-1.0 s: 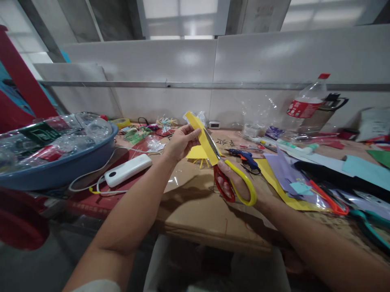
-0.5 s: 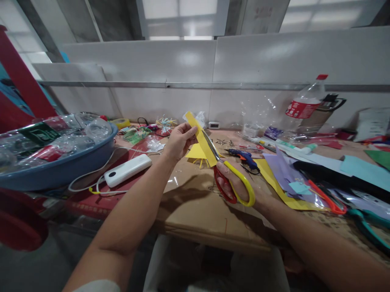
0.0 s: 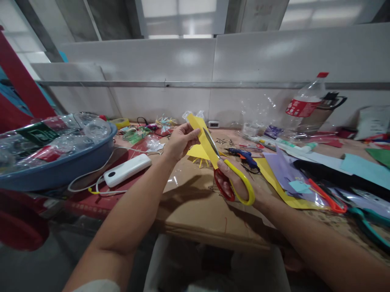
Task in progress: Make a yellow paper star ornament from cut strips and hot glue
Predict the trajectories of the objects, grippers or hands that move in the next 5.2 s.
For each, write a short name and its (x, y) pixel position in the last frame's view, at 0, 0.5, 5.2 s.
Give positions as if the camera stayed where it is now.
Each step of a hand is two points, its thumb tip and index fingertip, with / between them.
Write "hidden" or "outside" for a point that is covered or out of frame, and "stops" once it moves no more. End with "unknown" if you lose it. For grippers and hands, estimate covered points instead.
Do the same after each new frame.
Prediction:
yellow paper strip: (203, 140) (204, 142) (209, 147)
right hand: (217, 161)/(220, 176) (215, 162)/(220, 177) (212, 159)/(211, 162)

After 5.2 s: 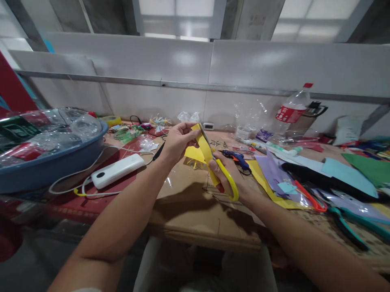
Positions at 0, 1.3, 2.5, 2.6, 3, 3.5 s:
scissors with red and yellow handles: (218, 164) (218, 163) (251, 151) (244, 153) (220, 206) (220, 207)
yellow paper strip: (204, 148) (206, 151) (187, 169) (185, 168) (181, 165) (176, 163)
left hand: (203, 131)/(199, 127) (203, 135)/(200, 128) (193, 155)/(193, 154) (193, 154)/(192, 153) (192, 152)/(192, 151) (190, 151)/(191, 150)
right hand: (208, 161)/(206, 164) (206, 163)/(207, 165) (248, 148)/(235, 143) (238, 155)/(232, 146) (229, 210)/(215, 201) (223, 194)/(221, 191)

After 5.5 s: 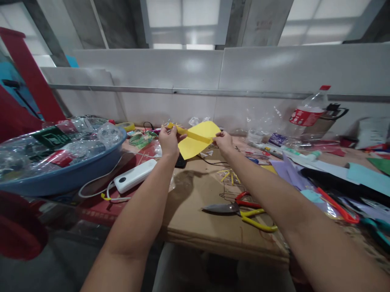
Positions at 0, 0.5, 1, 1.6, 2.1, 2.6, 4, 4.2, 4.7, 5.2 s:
scissors with red and yellow handles: (239, 211) (239, 211) (239, 211) (239, 211) (239, 211) (239, 211) (237, 211) (238, 210) (239, 176) (231, 171)
yellow paper sheet: (199, 139) (215, 132) (226, 138) (212, 130) (236, 141) (236, 141) (208, 144) (210, 144) (210, 147) (204, 141)
yellow paper strip: (190, 135) (193, 154) (179, 150) stops
left hand: (176, 126)/(174, 126) (186, 137)/(185, 136) (189, 132)/(183, 129) (192, 125)/(188, 126) (212, 140)/(209, 132) (209, 136)/(201, 138) (194, 149)/(194, 146) (193, 148)/(196, 147) (195, 155)/(194, 155) (196, 151)/(193, 150)
right hand: (212, 132)/(214, 131) (224, 125)/(229, 115) (230, 119)/(228, 112) (230, 134)/(230, 129) (245, 143)/(239, 143) (247, 142)/(244, 144) (257, 222)/(237, 206) (259, 218)/(237, 201) (236, 189)/(233, 186) (225, 167)/(228, 182)

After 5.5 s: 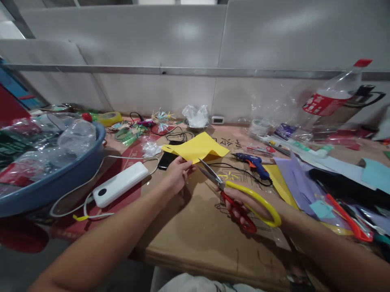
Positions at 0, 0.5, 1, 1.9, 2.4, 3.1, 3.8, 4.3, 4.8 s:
left hand: (195, 163)/(193, 157) (202, 165)/(198, 158) (203, 166)/(199, 158) (204, 167)/(200, 159) (203, 168)/(200, 159) (194, 153)/(193, 157) (194, 155)/(191, 158) stops
right hand: (219, 187)/(228, 205) (227, 188)/(231, 203) (226, 187)/(224, 197) (225, 190)/(221, 194) (225, 190)/(219, 193) (224, 193)/(225, 201) (223, 192)/(222, 199) (222, 192)/(227, 201) (219, 193)/(226, 201)

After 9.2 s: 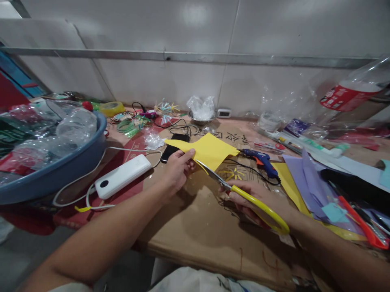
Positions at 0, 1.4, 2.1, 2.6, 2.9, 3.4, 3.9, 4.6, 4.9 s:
right hand: (225, 193)/(229, 201) (222, 196)/(227, 203) (223, 196)/(228, 202) (223, 196)/(221, 198) (221, 196)/(228, 202) (224, 196)/(228, 202) (224, 197)/(227, 202) (223, 198)/(227, 204) (223, 196)/(229, 205)

